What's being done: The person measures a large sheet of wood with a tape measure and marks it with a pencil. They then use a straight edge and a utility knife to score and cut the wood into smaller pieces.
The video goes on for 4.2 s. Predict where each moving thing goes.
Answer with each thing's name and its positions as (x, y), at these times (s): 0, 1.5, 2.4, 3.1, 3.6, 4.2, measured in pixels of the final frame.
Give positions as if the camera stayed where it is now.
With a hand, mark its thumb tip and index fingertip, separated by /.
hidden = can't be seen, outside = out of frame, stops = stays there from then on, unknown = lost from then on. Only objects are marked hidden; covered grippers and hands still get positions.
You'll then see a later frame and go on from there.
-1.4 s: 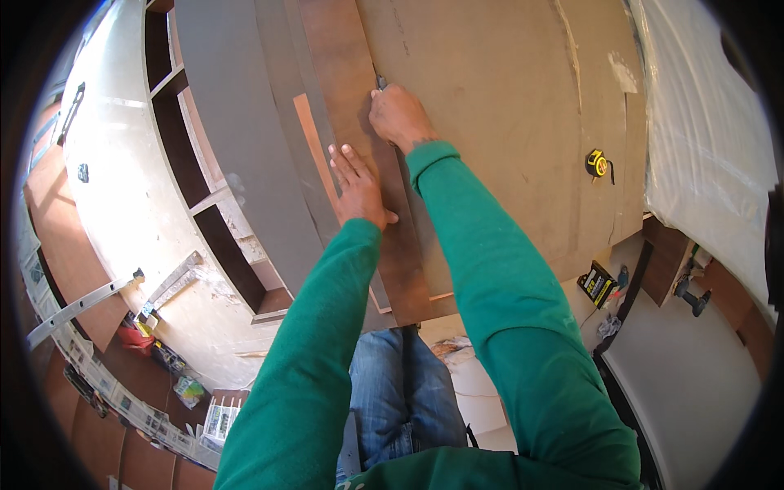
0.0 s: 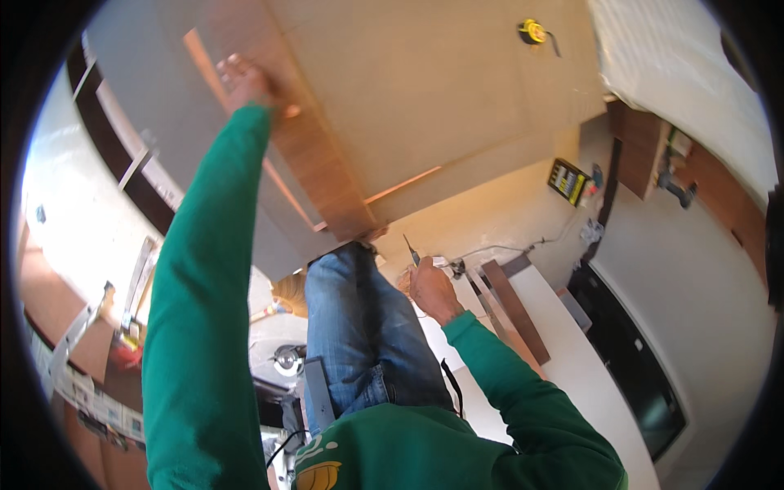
utility knife: (414, 255) (573, 100) outside outside (283, 38) (361, 185)
left hand: (289, 107)/(230, 56) (292, 117)/(229, 63) (302, 121)/(235, 68) (301, 120)/(235, 69) (299, 114)/(234, 64) unknown
right hand: (412, 267)/(423, 267) (557, 99)/(568, 103) (300, 2)/(313, 17) (258, 10)/(272, 21) (280, 52)/(295, 58) (359, 201)/(375, 202)

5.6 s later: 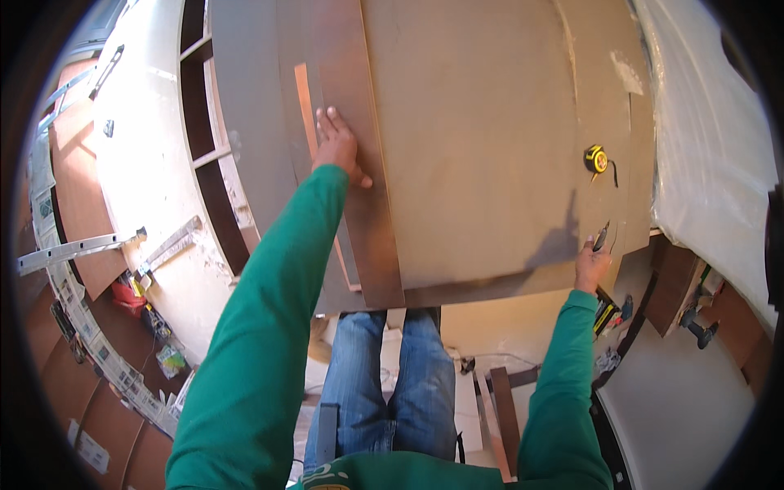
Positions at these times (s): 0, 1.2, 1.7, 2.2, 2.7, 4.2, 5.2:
utility knife: (600, 239) (414, 273) (419, 273) (418, 272) (424, 274) (427, 279) (429, 321)
long brown wooden straight edge: (360, 135) (360, 135) (357, 136) (356, 136) (360, 141) (355, 114) (359, 170)
large grey-brown laminate sheet: (472, 116) (472, 116) (472, 116) (472, 116) (472, 116) (475, 115) (479, 197)
left hand: (366, 183)/(328, 112) (361, 190)/(319, 178) (372, 247)/(332, 234) (370, 245)/(334, 235) (368, 245)/(337, 237) (361, 247)/(356, 244) (367, 292)/(364, 284)
right hand: (590, 234)/(596, 237) (396, 276)/(411, 286) (395, 276)/(413, 285) (395, 277)/(413, 284) (395, 276)/(413, 279) (397, 277)/(408, 272) (406, 321)/(416, 320)

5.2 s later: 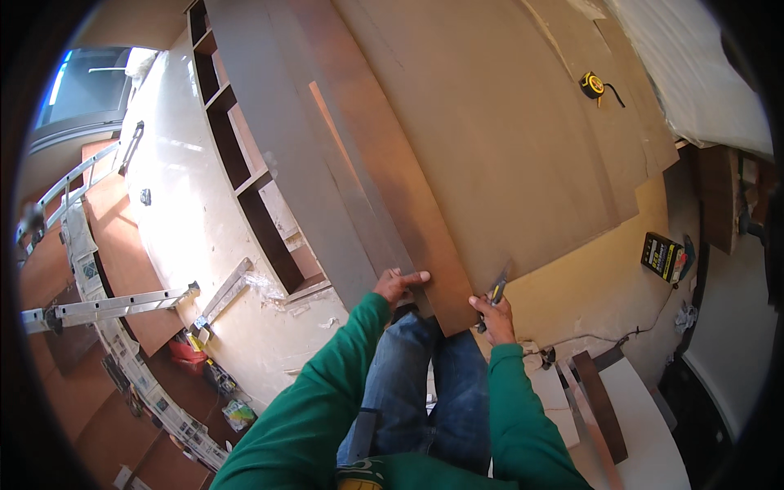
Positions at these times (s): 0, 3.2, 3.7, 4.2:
utility knife: (496, 295) (511, 362) stops
long brown wooden straight edge: (392, 159) (405, 197) (416, 206) (416, 208)
large grey-brown laminate sheet: (496, 122) (501, 160) (513, 169) (513, 171)
left hand: (425, 275)/(422, 271) (380, 177)/(373, 133) (387, 170)/(379, 126) (387, 167)/(378, 125)
right hand: (472, 301)/(483, 299) (498, 368)/(505, 367) (500, 367)/(508, 363) (498, 366)/(509, 359)

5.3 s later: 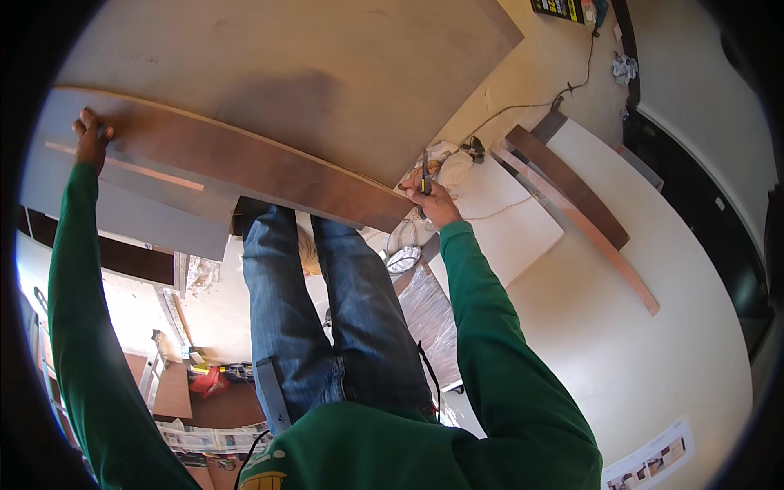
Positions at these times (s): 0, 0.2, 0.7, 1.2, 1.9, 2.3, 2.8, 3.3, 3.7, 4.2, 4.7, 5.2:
utility knife: (425, 181) (415, 186) (406, 183) (404, 186) (408, 186) (415, 185) (417, 190) (400, 141) (350, 127) (330, 107) (312, 100) (337, 132)
long brown wooden straight edge: (214, 149) (208, 152) (205, 154) (215, 150) (195, 114) (190, 99) (187, 100) (195, 116) stops
large grey-brown laminate sheet: (294, 55) (305, 59) (302, 67) (309, 67) outside outside outside outside outside stops
left hand: (103, 125)/(85, 109) (99, 129)/(83, 113) (100, 131)/(82, 113) (107, 121)/(89, 104) (132, 120)/(96, 100) (140, 118)/(97, 96) (143, 122)/(99, 99) (136, 123)/(97, 94) (131, 126)/(93, 95) (131, 128)/(93, 97) (126, 124)/(86, 100) (118, 120)/(78, 96)
right hand: (410, 193)/(405, 188) (405, 197)/(397, 189) (398, 201)/(387, 190) (390, 196)/(387, 187) (400, 194)/(395, 179) (407, 195)/(404, 176) (410, 197)/(412, 183) (385, 158)/(392, 150) (336, 137)/(340, 116) (316, 120)/(324, 117) (307, 91)/(313, 117) (335, 136)/(335, 148)

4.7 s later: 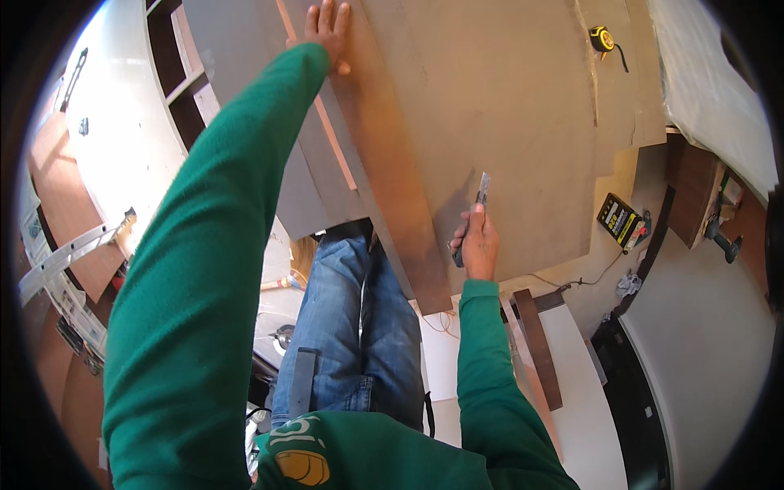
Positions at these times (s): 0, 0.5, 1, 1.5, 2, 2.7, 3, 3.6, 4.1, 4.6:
utility knife: (475, 211) (469, 240) (477, 283) (477, 296) (480, 298) (482, 285) (483, 280) (494, 283) (493, 226) (452, 73)
large grey-brown laminate sheet: (490, 92) (490, 92) (490, 92) (490, 92) (473, 155) (485, 124) (497, 104) (507, 106) (497, 99) (497, 99)
left hand: (340, 64)/(343, 1) (335, 51)/outside (310, 30)/outside (310, 35)/(310, 1) (319, 43)/outside (335, 48)/outside (335, 43)/outside (346, 53)/outside (355, 74)/(340, 6) (353, 82)/(338, 15)
right hand: (481, 206)/(462, 217) (470, 243)/(457, 246) (472, 282)/(467, 281) (463, 290)/(466, 294) (467, 292)/(471, 295) (468, 284)/(472, 287) (470, 282)/(476, 285) (479, 288)/(486, 290) (487, 235)/(483, 239) (444, 82)/(444, 108)

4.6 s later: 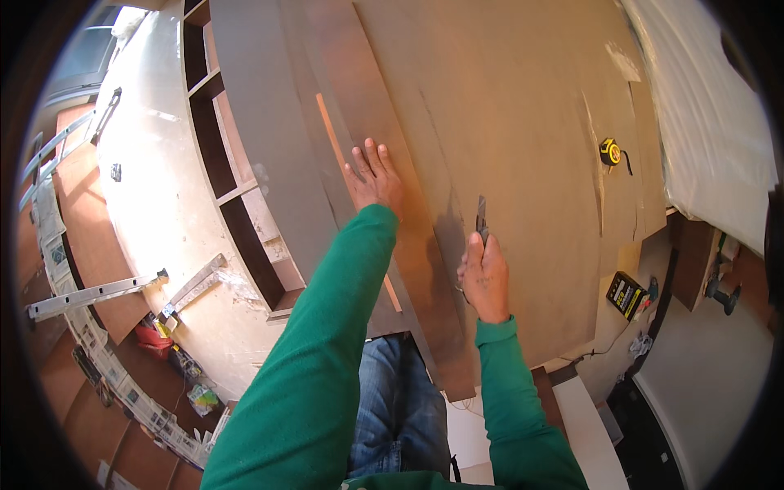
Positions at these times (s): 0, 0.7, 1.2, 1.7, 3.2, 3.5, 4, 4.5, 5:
utility knife: (481, 224) (422, 124) (390, 85) (390, 86) (446, 262) (446, 269) (453, 231) (391, 87) (395, 95)
right hand: (475, 237)/(474, 254) (418, 136)/(428, 146) (388, 94)/(399, 102) (384, 99)/(392, 114) (443, 277)/(454, 278) (443, 284)/(454, 285) (447, 247)/(457, 250) (385, 96)/(397, 104) (397, 125)/(398, 126)

